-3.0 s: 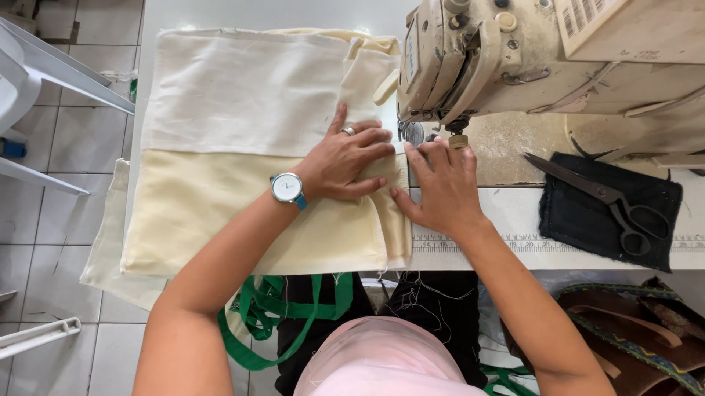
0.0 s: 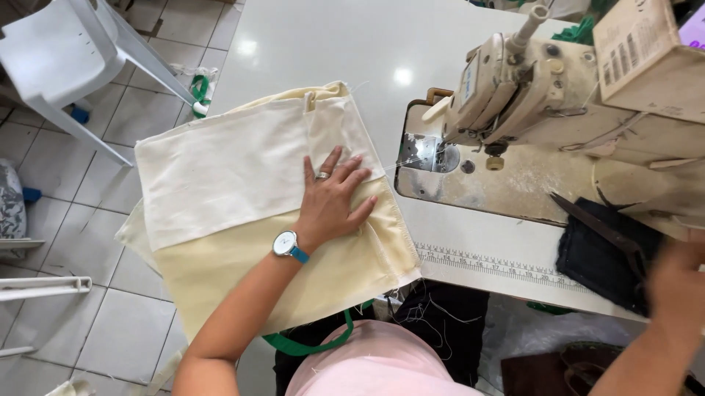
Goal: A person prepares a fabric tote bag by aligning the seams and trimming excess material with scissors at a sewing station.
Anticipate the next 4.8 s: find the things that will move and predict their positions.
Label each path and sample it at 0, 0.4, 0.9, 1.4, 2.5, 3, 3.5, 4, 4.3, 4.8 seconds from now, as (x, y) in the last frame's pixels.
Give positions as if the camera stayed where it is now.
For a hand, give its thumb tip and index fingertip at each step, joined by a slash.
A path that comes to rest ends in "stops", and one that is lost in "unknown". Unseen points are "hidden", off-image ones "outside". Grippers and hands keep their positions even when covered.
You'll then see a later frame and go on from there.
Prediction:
white and cream fabric tote bag: (275, 215) (277, 223) (277, 220) (288, 249) (290, 245) (287, 259) (285, 258) (285, 260) (284, 255) (281, 255)
large black scissors: (622, 244) (614, 237) (459, 195) (478, 202) (449, 236) (442, 217) (432, 213) (490, 222) (494, 240) (483, 270)
left hand: (373, 201)/(368, 176) (348, 182)/(358, 173) (348, 185)/(354, 182) (360, 218)/(361, 194) (369, 152)/(369, 140) (352, 169)/(348, 173) (356, 186)/(357, 187) (401, 222)/(399, 216) (398, 248)/(406, 236) (387, 247)/(400, 238)
right hand: (622, 236)/(638, 223) (586, 227)/(585, 219) (407, 187)/(421, 180) (430, 177)/(441, 183) (398, 230)/(393, 210) (396, 207)/(407, 196) (385, 190)/(391, 189) (448, 190)/(455, 191) (452, 215)/(461, 215) (444, 256)/(450, 251)

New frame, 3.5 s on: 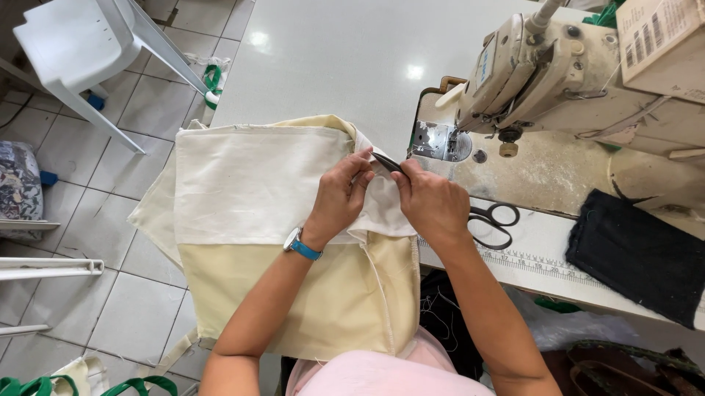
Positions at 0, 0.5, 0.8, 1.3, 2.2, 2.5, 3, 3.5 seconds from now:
large black scissors: (446, 200) (505, 211) (508, 230) (495, 259) (453, 241) (472, 239) (509, 257) (485, 268)
left hand: (371, 170)/(371, 172) (414, 207)/(412, 202) (409, 235)/(418, 224) (398, 234)/(412, 226) (391, 233)/(392, 221) (394, 234)/(393, 220) (373, 243)/(383, 233) (358, 272)/(358, 270)
right hand: (398, 176)/(405, 176) (463, 178)/(469, 179) (465, 204)/(475, 204) (456, 244)/(462, 240) (416, 240)/(415, 232) (433, 226)/(429, 220) (472, 234)/(471, 232) (448, 252)/(447, 247)

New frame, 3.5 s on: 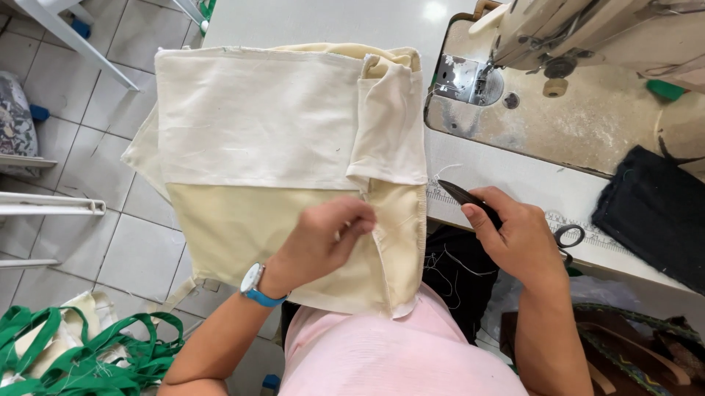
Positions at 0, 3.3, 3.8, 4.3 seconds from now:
large black scissors: (509, 225) hidden (647, 174) (662, 183)
left hand: (369, 222)/(369, 220) outside unknown

